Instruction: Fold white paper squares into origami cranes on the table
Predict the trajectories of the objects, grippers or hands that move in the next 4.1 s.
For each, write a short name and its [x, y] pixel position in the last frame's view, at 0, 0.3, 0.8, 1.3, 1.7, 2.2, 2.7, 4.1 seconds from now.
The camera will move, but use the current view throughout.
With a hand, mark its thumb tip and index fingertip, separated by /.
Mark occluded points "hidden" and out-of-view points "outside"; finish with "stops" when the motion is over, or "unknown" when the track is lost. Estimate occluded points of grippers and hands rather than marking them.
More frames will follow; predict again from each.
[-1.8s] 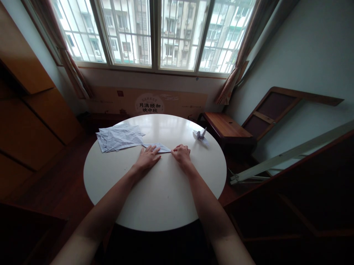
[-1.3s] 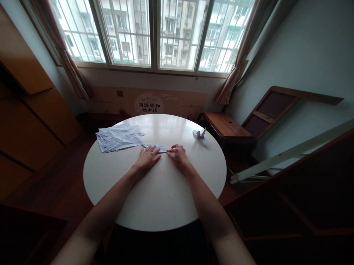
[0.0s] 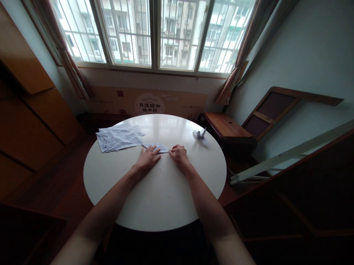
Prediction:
left hand: [160, 156]/[160, 150] [160, 156]/[160, 149] [165, 161]/[165, 152] [162, 157]/[161, 149] [160, 155]/[157, 147] [158, 153]/[154, 144] [163, 159]/[164, 152] [160, 156]/[161, 154]

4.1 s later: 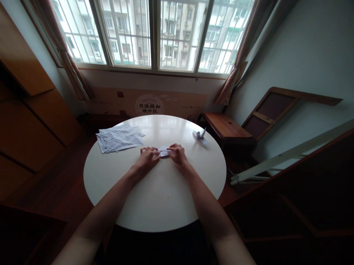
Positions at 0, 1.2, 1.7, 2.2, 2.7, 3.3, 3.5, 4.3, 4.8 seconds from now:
right hand: [168, 152]/[166, 150] [188, 147]/[184, 145] [168, 155]/[165, 153] [166, 158]/[165, 156] [165, 156]/[165, 156] [168, 155]/[166, 154] [166, 155]/[164, 155] [169, 155]/[167, 155] [165, 155]/[164, 155]

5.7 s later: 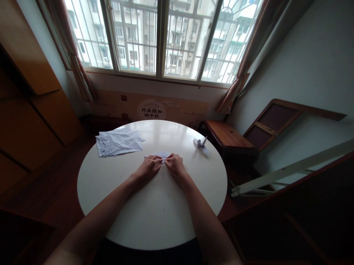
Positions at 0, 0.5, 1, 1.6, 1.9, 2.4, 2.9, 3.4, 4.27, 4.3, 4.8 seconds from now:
left hand: [161, 166]/[164, 162] [161, 165]/[165, 162] [161, 165]/[164, 163] [161, 165]/[165, 161] [161, 165]/[163, 158] [161, 165]/[158, 157] [157, 162]/[152, 156] [151, 154]/[149, 155] [160, 165]/[162, 158] stops

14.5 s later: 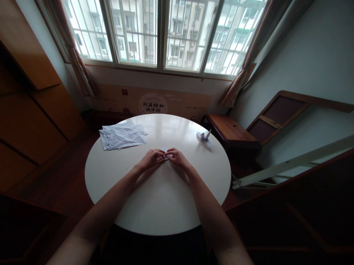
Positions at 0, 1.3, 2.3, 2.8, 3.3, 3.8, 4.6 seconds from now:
left hand: [167, 159]/[166, 161] [165, 160]/[164, 161] [165, 157]/[164, 158] [164, 156]/[165, 155] [162, 156]/[166, 155] [161, 158]/[165, 158] [159, 157]/[165, 156]

